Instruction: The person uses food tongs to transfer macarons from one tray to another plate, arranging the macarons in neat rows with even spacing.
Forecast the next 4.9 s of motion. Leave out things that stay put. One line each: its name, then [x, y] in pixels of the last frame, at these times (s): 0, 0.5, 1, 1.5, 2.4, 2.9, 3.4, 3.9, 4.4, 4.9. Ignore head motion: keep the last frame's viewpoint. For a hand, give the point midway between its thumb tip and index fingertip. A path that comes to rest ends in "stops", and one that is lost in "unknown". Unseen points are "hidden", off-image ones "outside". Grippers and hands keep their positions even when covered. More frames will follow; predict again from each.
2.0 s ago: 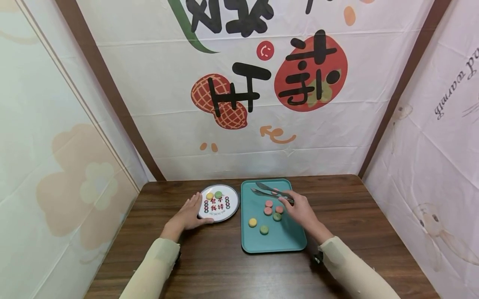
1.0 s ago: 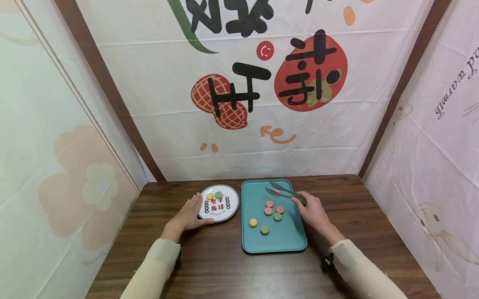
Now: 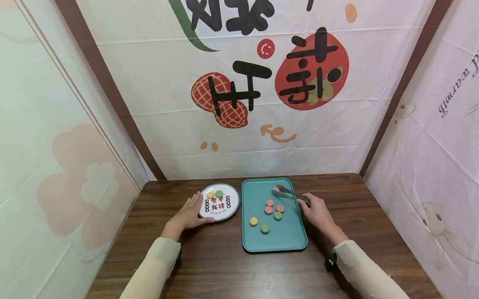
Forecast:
metal food tongs: [291, 194] [291, 195] [287, 194] [280, 193] [263, 193] [256, 193] [251, 192] [246, 192] stops
pink macaron: [276, 190] [276, 190] [271, 190] [264, 190] [246, 191] [239, 191] [234, 191] [229, 192] stops
right hand: [289, 198] [289, 198] [285, 197] [278, 197] [261, 196] [254, 194] [248, 193] [244, 192] [240, 193] [238, 195]

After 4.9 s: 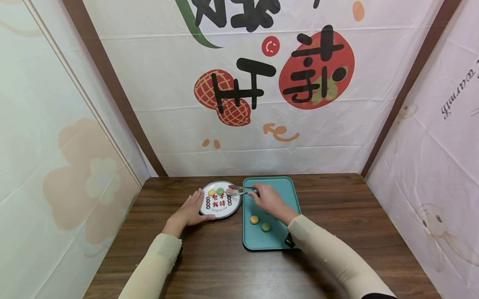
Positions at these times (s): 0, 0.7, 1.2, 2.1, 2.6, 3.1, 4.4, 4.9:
metal food tongs: [244, 190] [243, 190] [244, 190] [253, 190] [261, 193] [266, 199] [272, 215] [273, 218]
right hand: [240, 193] [239, 194] [240, 193] [251, 192] [259, 196] [265, 202] [273, 217] [272, 220]

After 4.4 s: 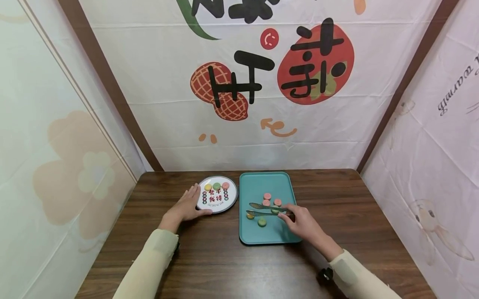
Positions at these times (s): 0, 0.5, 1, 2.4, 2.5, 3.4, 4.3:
metal food tongs: [269, 211] [269, 214] [270, 214] [270, 213] [270, 212] [267, 207] [256, 200]
yellow macaron: [250, 215] [250, 215] [251, 214] [252, 210] [252, 210] [248, 204] [236, 197]
right hand: [269, 213] [269, 216] [269, 216] [270, 216] [270, 215] [265, 211] [254, 203]

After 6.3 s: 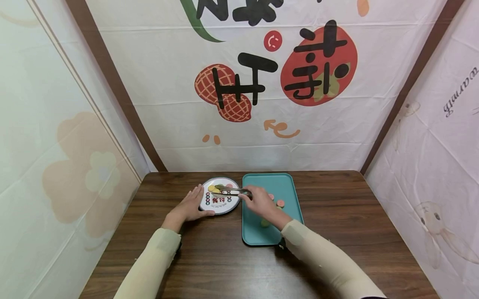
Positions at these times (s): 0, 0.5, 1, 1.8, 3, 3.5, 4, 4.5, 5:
metal food tongs: [232, 192] [229, 193] [227, 194] [226, 194] [237, 194] [244, 196] [251, 196] [257, 198] [264, 201]
right hand: [230, 194] [226, 196] [224, 197] [223, 198] [236, 195] [242, 198] [249, 199] [255, 203] [263, 205]

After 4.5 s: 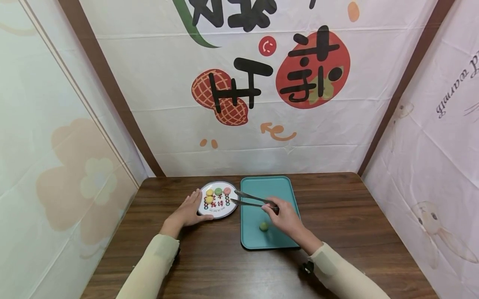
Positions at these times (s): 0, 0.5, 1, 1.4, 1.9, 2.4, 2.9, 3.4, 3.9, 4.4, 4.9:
metal food tongs: [254, 200] [262, 203] [269, 207] [274, 213] [280, 221] [286, 226] [286, 227] [286, 226] [285, 224] [281, 219] [274, 213]
green macaron: [263, 226] [263, 226] [263, 226] [263, 226] [263, 226] [263, 226] [264, 225] [264, 223] [263, 220] [259, 215] [253, 209]
right hand: [253, 205] [261, 208] [268, 211] [275, 217] [281, 223] [285, 228] [286, 229] [286, 228] [285, 226] [281, 221] [275, 216]

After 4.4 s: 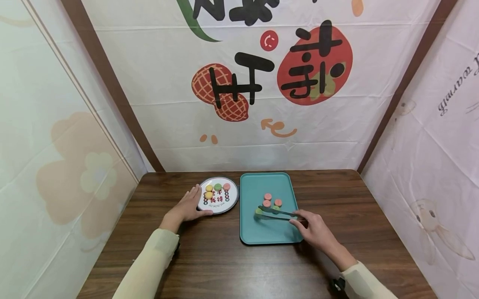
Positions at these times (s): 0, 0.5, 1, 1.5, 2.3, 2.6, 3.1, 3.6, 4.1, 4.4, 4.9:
metal food tongs: [280, 216] [273, 209] [266, 205] [260, 200] [251, 195] [247, 194] [242, 193] [238, 193] stops
green macaron: [258, 212] [252, 205] [245, 201] [239, 197] [230, 193] [228, 192] [224, 191] [221, 192] stops
right hand: [280, 218] [274, 213] [265, 207] [260, 204] [249, 196] [246, 195] [240, 193] [235, 195] [233, 196] stops

